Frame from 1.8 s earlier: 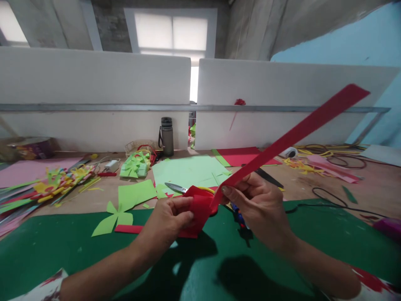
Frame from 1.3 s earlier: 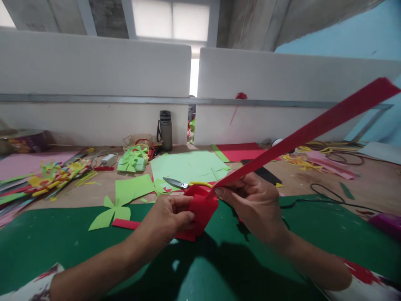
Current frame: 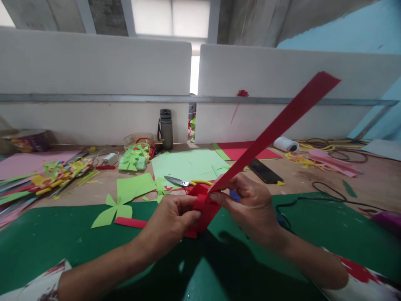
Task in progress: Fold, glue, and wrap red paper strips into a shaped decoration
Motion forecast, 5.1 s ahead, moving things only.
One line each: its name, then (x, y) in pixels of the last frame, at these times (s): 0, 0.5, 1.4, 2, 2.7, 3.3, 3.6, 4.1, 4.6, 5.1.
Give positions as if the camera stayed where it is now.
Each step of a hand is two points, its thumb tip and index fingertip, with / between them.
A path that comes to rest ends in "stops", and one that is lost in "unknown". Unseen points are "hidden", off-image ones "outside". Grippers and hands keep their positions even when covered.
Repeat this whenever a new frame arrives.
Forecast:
folded red paper decoration: (204, 209) (203, 210) (203, 214) (203, 215) (201, 217) (197, 210) (198, 209) (197, 211) (193, 214) (197, 218)
long red paper strip: (269, 135) (250, 136) (244, 138) (242, 141) (209, 140) (232, 140) (230, 142) (221, 136) (210, 148) (216, 145)
left hand: (205, 216)/(215, 207) (209, 213)/(214, 211) (209, 210)/(209, 217) (209, 210)/(209, 214) (205, 200)/(204, 202) (203, 201)/(211, 205) (203, 204)/(209, 212) (203, 201)/(202, 211) (201, 198)/(200, 210) (206, 201)/(208, 212)
right hand: (211, 191)/(212, 187) (209, 194)/(210, 188) (210, 194)/(209, 188) (208, 194)/(208, 190) (206, 192)/(205, 189) (202, 198)/(202, 186) (203, 196)/(201, 187) (208, 199)/(212, 202) (207, 201)/(210, 206) (206, 201)/(205, 197)

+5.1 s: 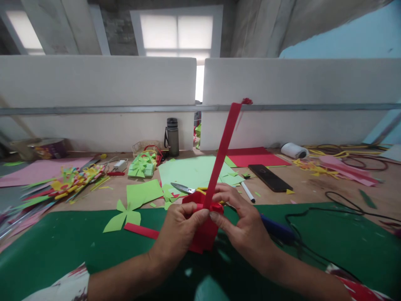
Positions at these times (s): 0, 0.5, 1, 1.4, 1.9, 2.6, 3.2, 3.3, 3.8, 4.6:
folded red paper decoration: (204, 226) (208, 228) (207, 235) (206, 234) (204, 234) (201, 231) (201, 227) (200, 226) (200, 223) (208, 225)
long red paper strip: (221, 155) (222, 150) (224, 159) (285, 192) (231, 257) (217, 256) (202, 257) (201, 257) (204, 263) (212, 259)
left hand: (212, 209)/(214, 220) (215, 209)/(214, 230) (214, 214)/(220, 221) (216, 213)/(220, 224) (213, 211)/(221, 222) (211, 206)/(216, 204) (207, 201)/(213, 208) (207, 200)/(212, 207) (208, 204)/(209, 203) (206, 199)/(210, 200)
right hand: (213, 209)/(212, 206) (213, 208)/(213, 213) (212, 208)/(210, 214) (211, 210)/(205, 209) (218, 212)/(207, 213) (216, 223)/(202, 206) (216, 233)/(197, 216) (217, 233)/(197, 218) (217, 233)/(198, 217) (216, 203)/(216, 204)

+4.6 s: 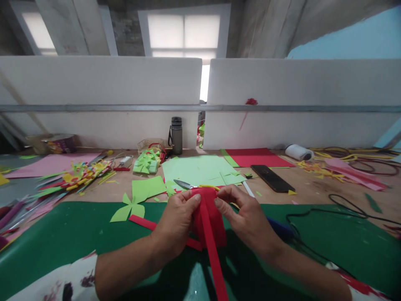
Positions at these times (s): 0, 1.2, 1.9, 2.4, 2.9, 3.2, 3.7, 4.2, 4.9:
folded red paper decoration: (209, 217) (211, 224) (221, 227) (222, 224) (210, 205) (196, 190) (196, 191) (196, 190) (182, 172)
long red paper strip: (212, 248) (209, 262) (226, 264) (226, 263) (221, 249) (209, 223) (213, 224) (211, 223) (199, 204)
scissors with yellow and red handles: (194, 187) (194, 187) (194, 187) (194, 187) (194, 187) (194, 187) (194, 187) (194, 187) (201, 191)
left hand: (208, 193)/(211, 195) (216, 206)/(216, 211) (227, 229)/(226, 235) (229, 243)/(227, 233) (218, 219)/(216, 206) (204, 199)/(201, 194) (204, 200)/(201, 196) (203, 198)/(199, 194) (192, 180)/(188, 175)
right hand: (217, 198)/(217, 199) (219, 201)/(215, 209) (223, 194)/(223, 201) (221, 193)/(224, 200) (223, 183)/(223, 180) (210, 211)/(221, 231) (209, 223)/(221, 239) (209, 224)/(221, 241) (201, 201)/(200, 188)

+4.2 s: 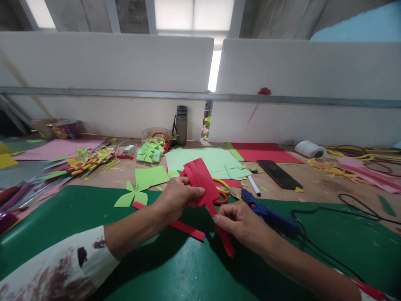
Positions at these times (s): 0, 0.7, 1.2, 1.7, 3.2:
folded red paper decoration: (201, 181) (188, 163) (191, 162) (204, 179) (206, 183)
long red paper strip: (216, 216) (204, 196) (203, 199) (189, 216) (185, 217)
scissors with yellow and red handles: (219, 186) (207, 183) (219, 157) (252, 151) (233, 158)
left hand: (209, 190)/(204, 186) (198, 171)/(193, 166) (198, 171)/(196, 164) (196, 198)/(202, 200) (196, 199)/(199, 207)
right hand: (214, 217)/(225, 234) (205, 193)/(204, 179) (219, 172)/(218, 161) (232, 165)/(245, 133) (226, 176)/(225, 141)

